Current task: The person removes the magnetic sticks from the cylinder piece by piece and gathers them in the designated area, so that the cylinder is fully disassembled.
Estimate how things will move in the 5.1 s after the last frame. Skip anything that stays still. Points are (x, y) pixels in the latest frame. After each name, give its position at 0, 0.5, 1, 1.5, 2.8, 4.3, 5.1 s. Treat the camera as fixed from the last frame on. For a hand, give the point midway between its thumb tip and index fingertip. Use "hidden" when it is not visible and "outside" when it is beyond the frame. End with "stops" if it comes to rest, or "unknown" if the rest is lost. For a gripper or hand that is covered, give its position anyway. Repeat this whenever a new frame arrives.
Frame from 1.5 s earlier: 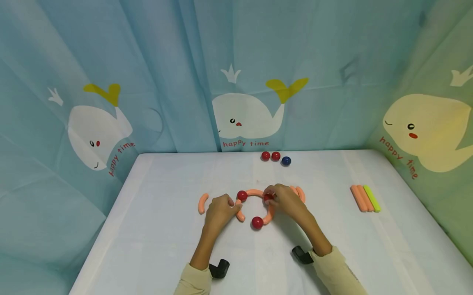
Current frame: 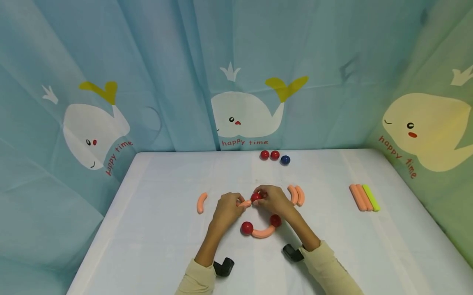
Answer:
curved peach magnetic stick: (243, 204) (233, 200) (189, 195) (195, 200) stops
curved peach magnetic stick: (263, 234) (263, 234) (264, 233) (264, 233) (263, 233) (272, 235) (273, 235)
red magnetic ball: (256, 197) (256, 198) (257, 198) (256, 198) (256, 199) (248, 201) (247, 175)
red magnetic ball: (247, 228) (247, 228) (247, 228) (247, 228) (247, 228) (255, 237) (255, 237)
left hand: (255, 205) (244, 200) (201, 195) (205, 196) (234, 192) (260, 201) (259, 175)
right hand: (264, 198) (264, 198) (264, 198) (265, 199) (274, 201) (271, 205) (272, 206)

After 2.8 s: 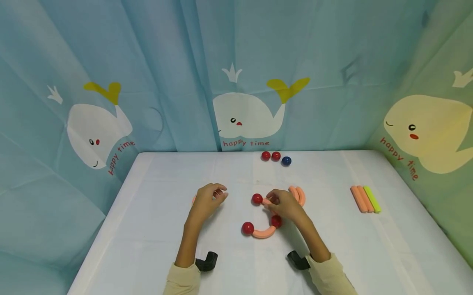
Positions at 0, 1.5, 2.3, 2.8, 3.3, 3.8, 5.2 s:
curved peach magnetic stick: (264, 234) (273, 235) stops
red magnetic ball: (256, 199) (249, 201) (248, 175) (253, 159) (256, 155) stops
red magnetic ball: (248, 229) (255, 238) stops
left hand: (235, 193) (261, 202) (260, 176) (264, 159) (266, 155) (266, 155) (263, 191)
right hand: (275, 202) (272, 206) (273, 206) (272, 206) (272, 206) (272, 206) (282, 217)

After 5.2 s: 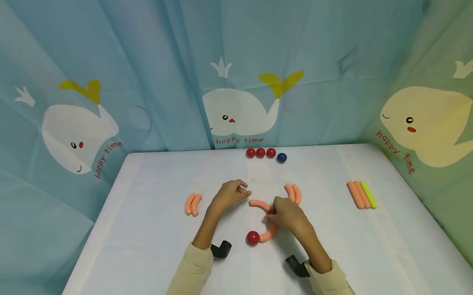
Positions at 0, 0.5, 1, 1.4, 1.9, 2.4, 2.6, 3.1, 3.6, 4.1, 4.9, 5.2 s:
curved peach magnetic stick: (261, 204) (242, 205) (241, 206) (242, 206) (239, 206) (216, 195) (193, 192) (177, 198) (181, 200) stops
curved peach magnetic stick: (270, 233) (268, 220) stops
red magnetic ball: (273, 215) (256, 204) stops
red magnetic ball: (253, 238) (266, 234) stops
left hand: (258, 190) (254, 206) (253, 207) (253, 207) (252, 206) (227, 195) (205, 192) (189, 197) (191, 196) (192, 197) (197, 188) (225, 191)
right hand: (278, 217) (263, 204) stops

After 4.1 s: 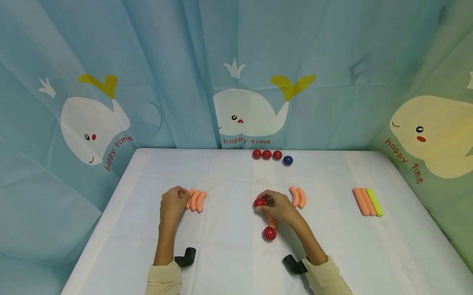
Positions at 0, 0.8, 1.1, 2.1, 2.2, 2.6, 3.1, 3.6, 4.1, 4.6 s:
red magnetic ball: (259, 203) (259, 203) (259, 204) (250, 210) (249, 210) (249, 211) (249, 211) (242, 207) (242, 202) (241, 172)
left hand: (197, 193) (203, 185) (230, 190) (262, 208) (263, 208) (263, 211) (262, 211) (256, 207) (254, 202) (254, 171)

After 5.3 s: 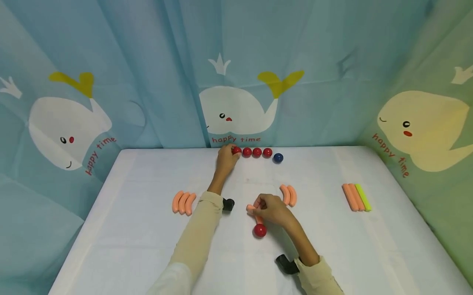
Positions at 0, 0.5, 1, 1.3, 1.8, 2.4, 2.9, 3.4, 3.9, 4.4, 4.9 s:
red magnetic ball: (260, 230) (260, 230) (260, 230) (260, 230) (259, 231) (259, 231) (242, 216) (239, 206) (239, 207) (239, 207) (236, 205)
left hand: (247, 149) (248, 149) (248, 149) (246, 149) (244, 155) (244, 181) (246, 200) (251, 204) stops

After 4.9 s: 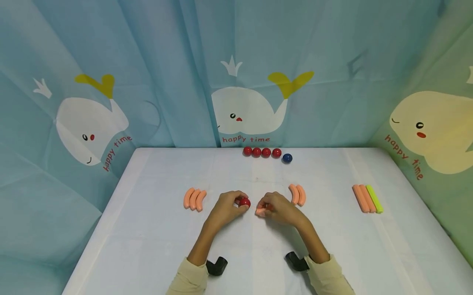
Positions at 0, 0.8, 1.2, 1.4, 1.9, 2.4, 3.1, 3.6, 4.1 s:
red magnetic ball: (245, 202) (240, 184) (237, 161) (237, 155) (238, 150) stops
left hand: (257, 203) (252, 184) (249, 162) (248, 156) (248, 150) stops
right hand: (267, 212) (267, 213) (266, 212) (266, 213) (266, 213) (266, 213) (266, 212) (275, 202) unknown

